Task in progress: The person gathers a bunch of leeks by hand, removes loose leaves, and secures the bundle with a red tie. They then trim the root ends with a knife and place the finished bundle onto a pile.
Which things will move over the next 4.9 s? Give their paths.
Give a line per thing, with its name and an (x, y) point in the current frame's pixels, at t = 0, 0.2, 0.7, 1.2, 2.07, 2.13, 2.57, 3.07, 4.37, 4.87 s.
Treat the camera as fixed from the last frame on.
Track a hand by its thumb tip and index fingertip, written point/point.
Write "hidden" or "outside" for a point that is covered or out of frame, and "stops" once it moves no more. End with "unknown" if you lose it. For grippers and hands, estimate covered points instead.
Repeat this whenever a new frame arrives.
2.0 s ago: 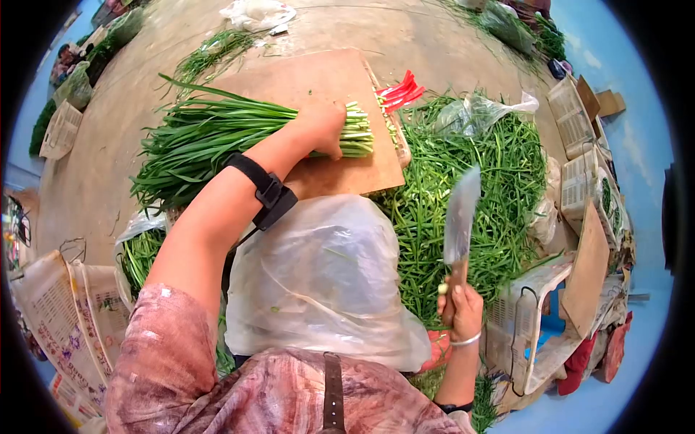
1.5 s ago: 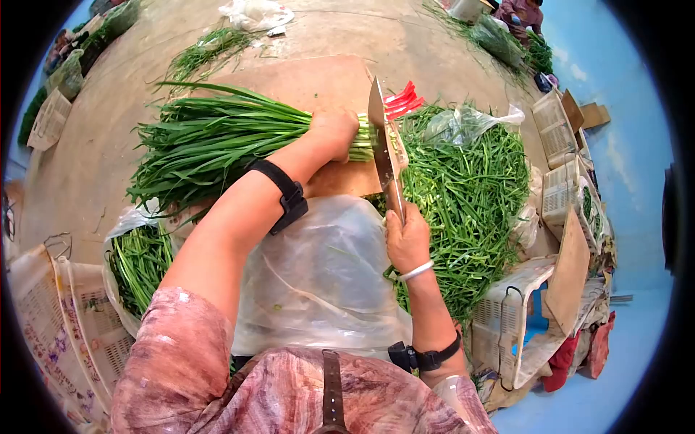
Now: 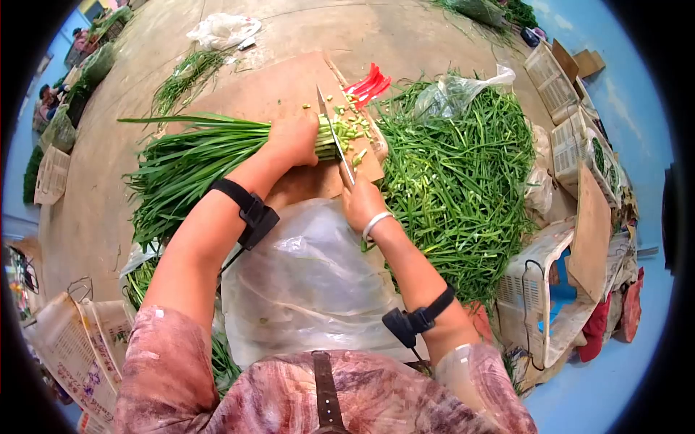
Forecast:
leek bundle with red tie: (230, 149) (228, 149) (227, 153) (245, 179) (575, 370) (575, 370) (528, 428) outside hidden hidden
wooden-handled knife: (337, 143) (333, 135) (451, 183) (440, 216) stops
left hand: (309, 156)/(306, 121) (309, 156)/(306, 120) (315, 161)/(313, 95) (269, 163)/(278, 111) (597, 376)/(630, 343) (586, 391)/(626, 359) (528, 432)/(582, 415) (553, 251)/(577, 204) (318, 189)/(321, 156) (256, 179)/(254, 159)
right hand: (345, 187)/(353, 180) (344, 179)/(353, 180) (439, 211)/(441, 218) (442, 268)/(446, 269) (496, 372)/(593, 322) (521, 377)/(588, 332) outside outside (473, 238)/(474, 243) (377, 91)/(384, 96)

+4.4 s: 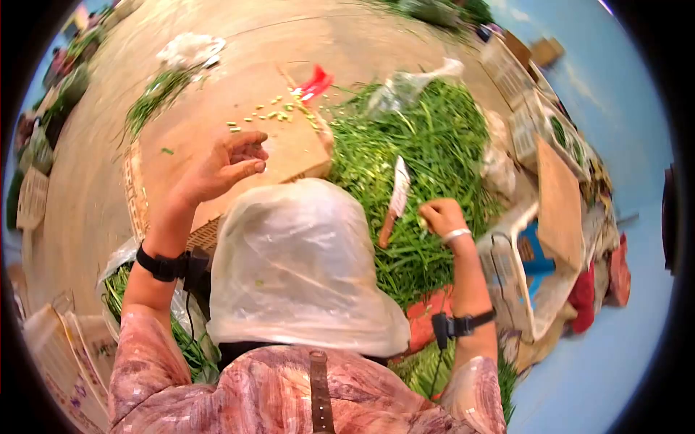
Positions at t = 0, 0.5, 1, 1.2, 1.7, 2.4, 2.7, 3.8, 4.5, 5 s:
red tie strip: hidden hidden (282, 84) (215, 100) (179, 161) (190, 153) (185, 157) stops
loose bunch of leeks: hidden hidden hidden hidden hidden (176, 319) (179, 318) (164, 334) (135, 339) (132, 290)
left hand: (261, 164)/(265, 139) (215, 169)/(213, 154) (144, 104)/(137, 80) (188, 169)/(198, 166) (187, 210)/(193, 215) (169, 279)/(151, 278) (165, 283)/(150, 277) (171, 300)/(145, 299) (176, 327)/(169, 313) (117, 262)/(176, 247)
right hand: (422, 207)/(424, 213) (322, 89)/(329, 93) outside (224, 28)/(227, 33) (180, 154)/(172, 136) (185, 157)/(178, 150) (181, 162)/(174, 155) (139, 300)/(138, 284) (123, 335)/(119, 323) (123, 179)/(114, 161)

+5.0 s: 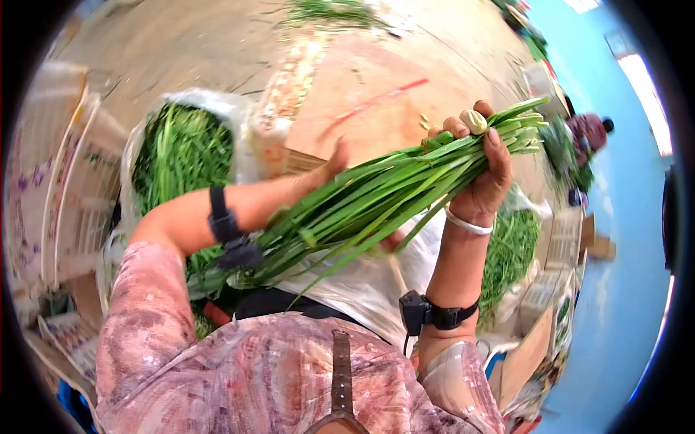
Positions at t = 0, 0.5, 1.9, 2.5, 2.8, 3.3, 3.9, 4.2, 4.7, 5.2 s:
loose bunch of leeks: (375, 195) (462, 240) (402, 228) (394, 235) (400, 235) (395, 237) (402, 246) stops
left hand: (331, 134)/(413, 195) (419, 268)/(424, 257) (390, 276)/(388, 254) (386, 276)/(385, 268) (394, 276)/(389, 270) (386, 273)/(384, 267) (377, 264)/(382, 239) (390, 267)/(383, 259) stops
right hand: (495, 140)/(476, 102) (541, 264)/(526, 213) (450, 272)/(451, 263) (498, 289)/(502, 276) (515, 299)/(520, 294) (463, 237)/(471, 224) (469, 262)/(470, 252) (477, 263)/(474, 258) (485, 269)/(479, 269) (483, 268)/(487, 262)

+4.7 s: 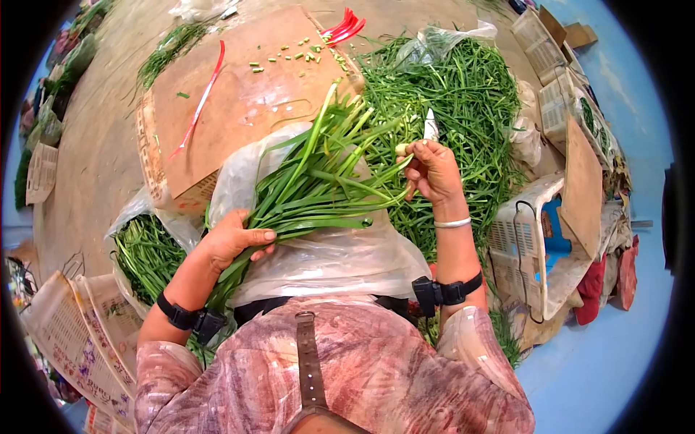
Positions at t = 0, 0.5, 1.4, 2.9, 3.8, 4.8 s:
left hand: (274, 234)/(278, 225) (278, 234)/(279, 226) (273, 240)/(269, 224) (268, 234)/(259, 211) (265, 235)/(255, 185) (266, 237)/(250, 197)
right hand: (418, 140)/(412, 146) (409, 143)/(414, 132) (362, 107)/(362, 109) (487, 143)/(479, 140) (395, 112)/(391, 108) (443, 55)/(426, 48)

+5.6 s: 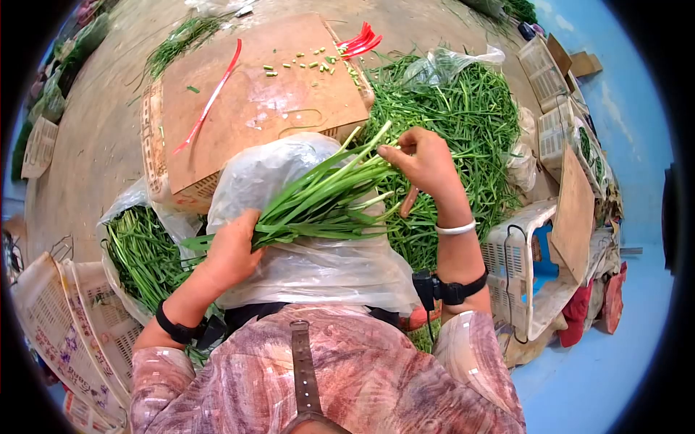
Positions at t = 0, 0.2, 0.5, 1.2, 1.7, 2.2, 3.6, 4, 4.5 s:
loose bunch of leeks: (304, 208) (305, 210) (308, 208) (310, 209) (312, 209) (312, 205) (290, 217) (286, 216) (285, 222)
left hand: (262, 242)/(259, 217) (256, 246)/(259, 217) (256, 246)/(260, 217) (256, 243)/(262, 215) (256, 243)/(260, 216) (256, 243)/(260, 219) (262, 266)/(266, 239) (259, 265)/(263, 243) (260, 270)/(265, 248)
right hand: (388, 145)/(404, 148) (401, 142)/(407, 142) (412, 146)/(410, 149) (403, 159)/(406, 153) (406, 144)/(410, 132) (392, 148)/(392, 146) (417, 133)/(417, 116) (494, 155)/(511, 150) (371, 187)/(370, 179)

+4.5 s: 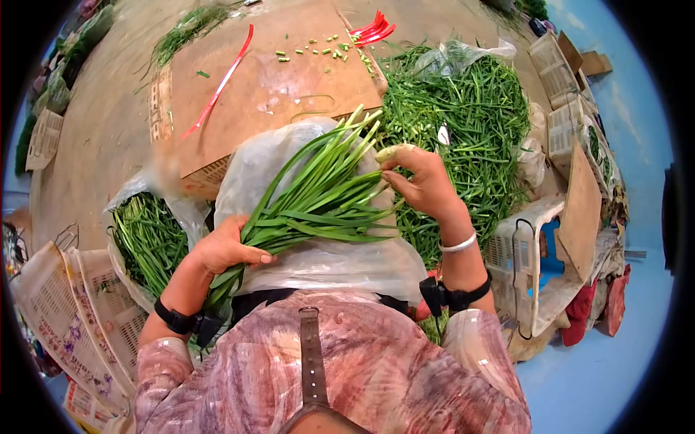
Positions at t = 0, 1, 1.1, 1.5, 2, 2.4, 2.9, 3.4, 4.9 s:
left hand: (272, 255)/(278, 233) (277, 249)/(280, 230) (275, 247)/(278, 231) (276, 245)/(281, 231) (280, 255)/(285, 240) (282, 264)/(288, 247) (284, 258)/(291, 243) (279, 239)/(291, 237) (292, 247)/(299, 243)
right hand: (386, 173)/(385, 165) (389, 159)/(388, 160) (392, 155)/(390, 155) (406, 165)/(405, 154) (332, 236)/(340, 210) (438, 225)/(433, 213) (391, 155)/(389, 161) (405, 150)/(401, 152) (365, 111)/(358, 109)

